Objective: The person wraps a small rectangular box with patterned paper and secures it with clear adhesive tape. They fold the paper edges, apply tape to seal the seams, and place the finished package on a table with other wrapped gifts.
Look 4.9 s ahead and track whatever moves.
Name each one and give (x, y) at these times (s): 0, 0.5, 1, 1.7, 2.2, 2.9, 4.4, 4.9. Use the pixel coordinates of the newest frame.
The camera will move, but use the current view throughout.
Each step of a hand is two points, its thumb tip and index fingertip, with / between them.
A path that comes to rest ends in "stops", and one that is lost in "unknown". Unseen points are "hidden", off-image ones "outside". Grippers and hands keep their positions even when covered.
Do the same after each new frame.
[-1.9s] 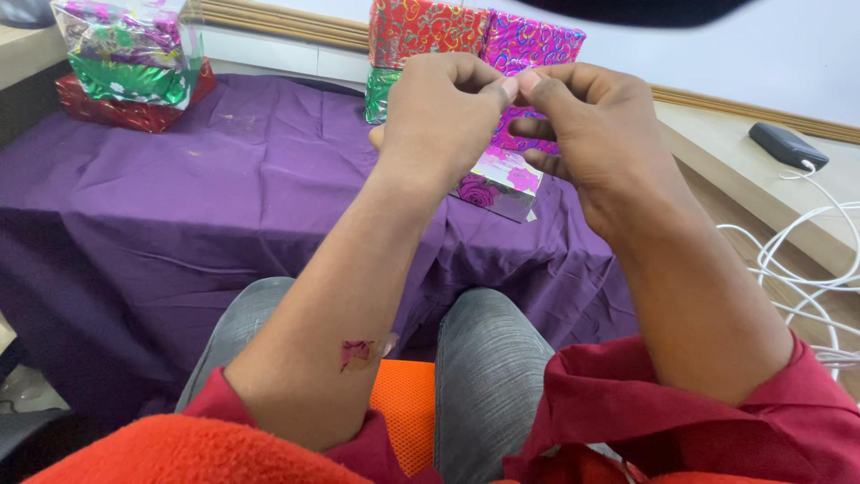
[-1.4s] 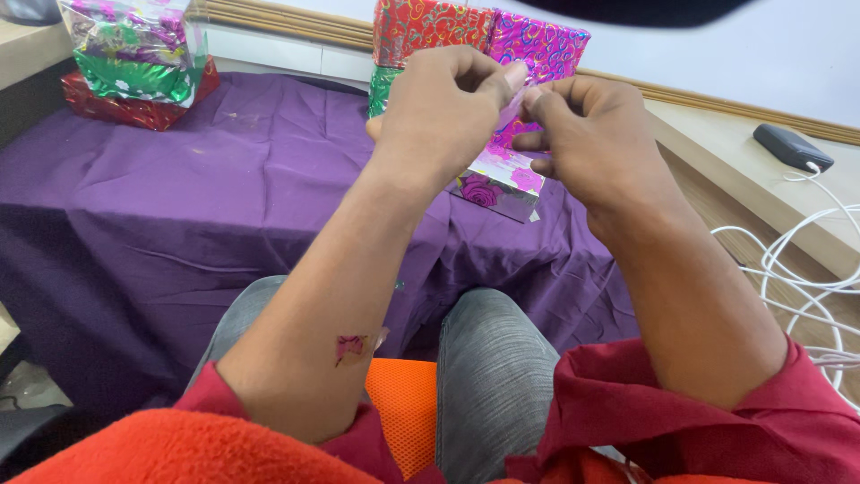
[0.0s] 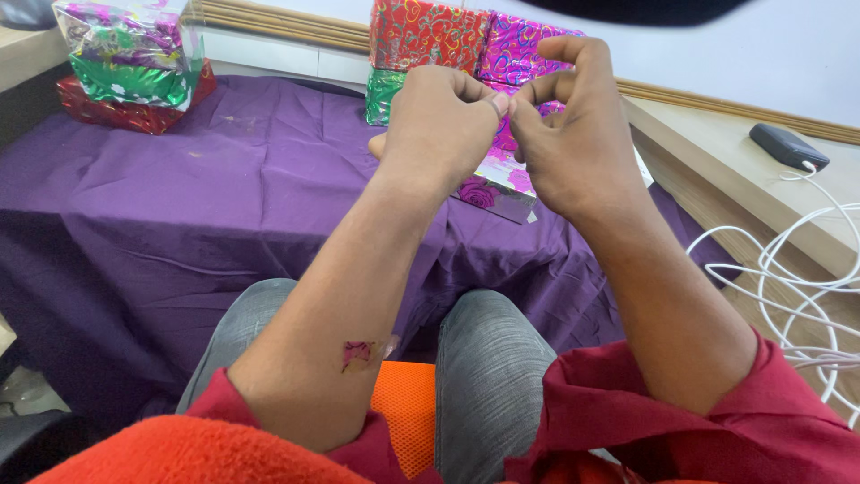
strip of clear tape: (509, 108) (483, 107) (514, 103) (511, 118) (481, 105) (496, 103) (537, 119) (556, 140)
left hand: (507, 100)/(493, 112) (487, 84)/(491, 113) (503, 90)/(503, 107) (517, 89)/(508, 104) (480, 69)/(487, 100) (490, 75)/(497, 102) (513, 95)/(512, 106) (475, 149)/(454, 145)
right hand: (515, 103)/(549, 51) (542, 93)/(540, 101) (519, 95)/(525, 93) (534, 97)/(559, 87) (550, 87)/(537, 93) (539, 131)/(523, 139) (623, 60)/(537, 100) (549, 158)/(548, 153)

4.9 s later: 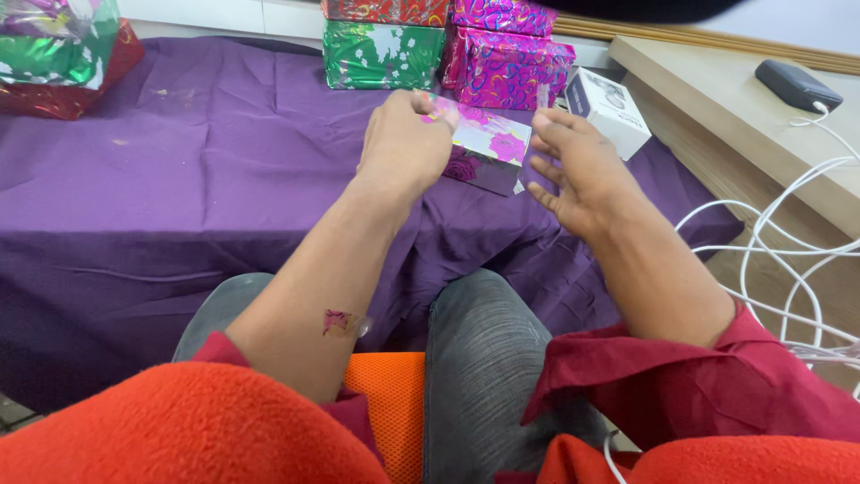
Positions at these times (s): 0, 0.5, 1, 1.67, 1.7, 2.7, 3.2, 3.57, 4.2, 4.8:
silver box wrapped in pink rose paper: (473, 145) (466, 140) (471, 135) (462, 180) (463, 180) (425, 138) (432, 135) stops
strip of clear tape: (543, 100) (565, 144) (567, 105) (570, 13) (577, 14) (510, 43) (486, 40) (477, 50) (483, 45) (465, 70)
left hand: (454, 114)/(432, 110) (423, 143)/(373, 127) (442, 81)/(389, 19) (513, 71)/(427, 53) (509, 72)/(425, 53) (434, 103)/(421, 49) (430, 98)/(449, 69) (431, 108)/(435, 74) (421, 102)/(435, 76) (429, 113)/(434, 68)
right hand: (536, 121)/(535, 115) (521, 145)/(572, 144) (501, 91)/outside (483, 99)/(582, 16) (489, 100)/(581, 16) (513, 73)/(507, 62) (491, 65)/(492, 50) (490, 76)/(494, 69) (490, 72)/(500, 52) (490, 79)/(502, 53)

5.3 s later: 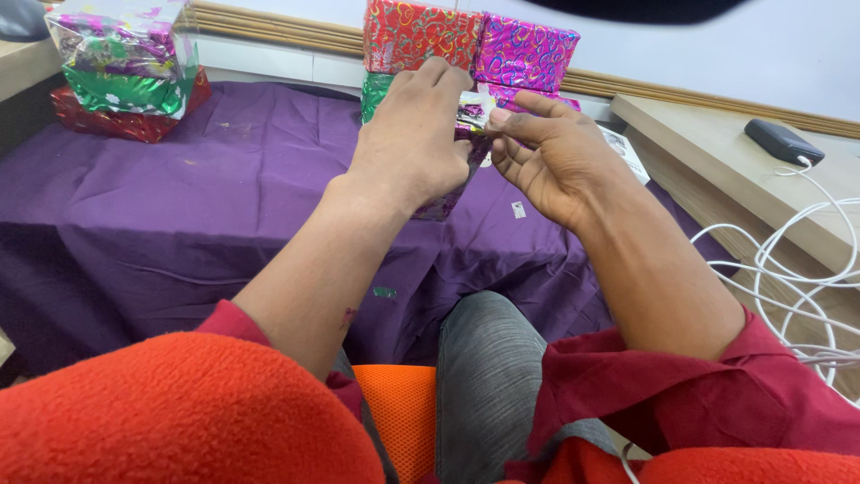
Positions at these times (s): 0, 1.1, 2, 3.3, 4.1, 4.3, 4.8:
silver box wrapped in pink rose paper: (470, 151) (457, 171) (460, 185) (457, 177) (445, 142) (424, 88) (330, 158)
left hand: (462, 147)/(464, 87) (461, 142)/(485, 89) (477, 130)/(491, 90) (476, 142)/(482, 95) (444, 117)/(415, 40) (413, 115)/(414, 34) (440, 193)/(417, 155)
right hand: (504, 116)/(515, 93) (502, 138)/(491, 141) (499, 137)/(496, 141) (513, 115)/(519, 90) (491, 128)/(496, 86) (478, 166)/(479, 116) (489, 184)/(493, 178)

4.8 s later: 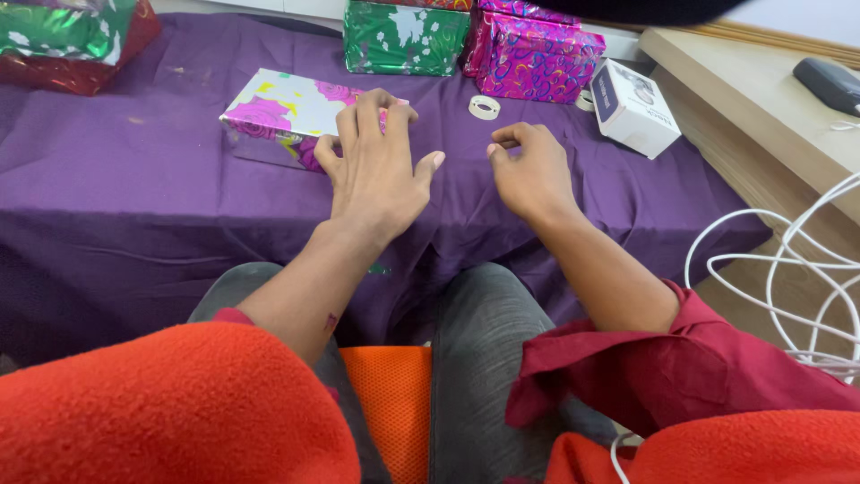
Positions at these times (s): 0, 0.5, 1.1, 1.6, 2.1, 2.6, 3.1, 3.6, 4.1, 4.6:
small roll of clear tape: (484, 108) (484, 107) (464, 33) (489, 111) (480, 125) (457, 106) (523, 4) (514, 1) (507, 94) (545, 115)
left hand: (437, 162)/(410, 116) (433, 100)/(423, 54) (486, 46)/(483, 27) (521, 114)/(505, 99) (491, 143)/(497, 105) (466, 118)/(460, 98) (544, 39)/outside (573, 15)/outside (550, 118)/(537, 58) (565, 160)/(592, 66)
right hand: (495, 148)/(500, 140) (491, 127)/(494, 116) (497, 50)/(494, 48) (529, 97)/(520, 112) (521, 96)/(511, 114) (499, 83)/(505, 119) outside outside outside outside

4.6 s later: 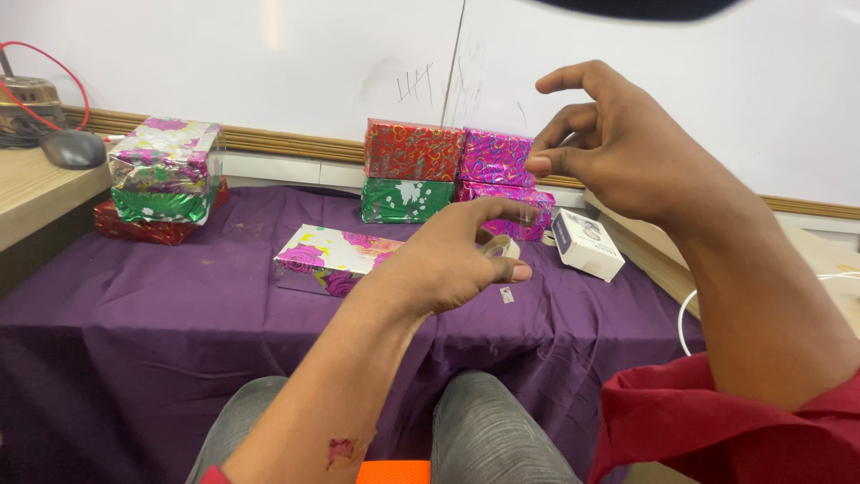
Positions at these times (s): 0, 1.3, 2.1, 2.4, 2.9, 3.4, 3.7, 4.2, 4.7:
small roll of clear tape: (501, 251) (439, 269) (442, 261) (436, 262) (416, 250) (425, 261) (418, 273) (440, 253) (449, 250)
small razor blade: (507, 294) (518, 297) (517, 295) (507, 295) (507, 299) (488, 303) (510, 286) (489, 183) (473, 202)
left hand: (522, 277)/(533, 221) (466, 282)/(438, 228) (469, 271)/(439, 221) (464, 273)/(434, 219) (446, 261)/(412, 207) (455, 272)/(421, 220) (448, 281)/(412, 232) (469, 265)/(434, 215) (477, 265)/(443, 207)
right hand: (544, 166)/(546, 95) (516, 286)/(528, 277) (518, 301)/(522, 297) (509, 291)/(517, 294) (507, 302)/(514, 297) (488, 307)/(496, 303) (517, 277)/(521, 280) (505, 178)/(494, 179) (491, 201)/(479, 188)

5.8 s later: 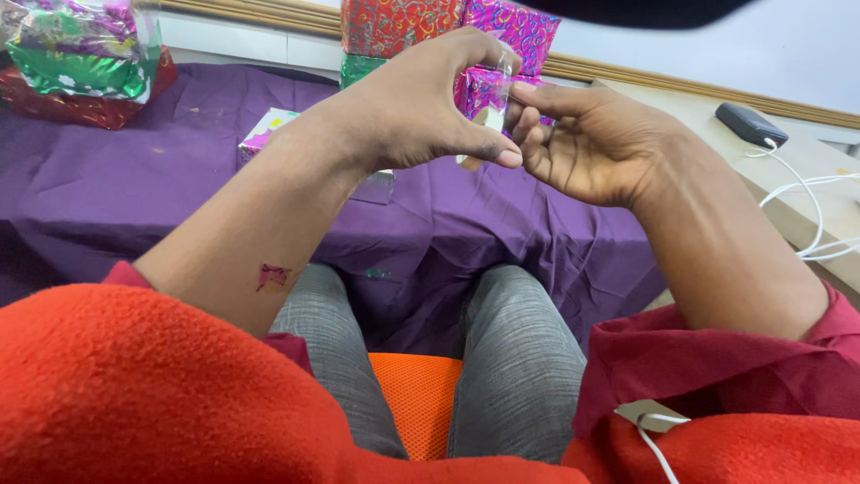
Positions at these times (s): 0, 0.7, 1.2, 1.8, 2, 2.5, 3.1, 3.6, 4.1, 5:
small roll of clear tape: (482, 132) (490, 138) (482, 142) (464, 123) (462, 126) (437, 155) (430, 193) (428, 251) (414, 313) hidden
small razor blade: (508, 91) (495, 95) (503, 99) (511, 89) (499, 116) hidden hidden hidden hidden hidden
left hand: (508, 163)/(517, 73) (510, 173)/(535, 74) (505, 174)/(519, 90) (489, 148)/(493, 56) (501, 151)/(504, 48) (469, 175)/(460, 87) (455, 218)/(439, 140) (457, 267)/(428, 196) (441, 323)/(409, 261) (446, 289)/(419, 289)
right hand: (524, 86)/(517, 92) (526, 101)/(517, 110) (531, 100)/(515, 105) (529, 90)/(523, 87) (538, 82)/(530, 87) (529, 164)/(521, 171) (478, 227)/(484, 220) (483, 255)/(481, 253) (512, 333)/(501, 326) (560, 363)/(541, 350)

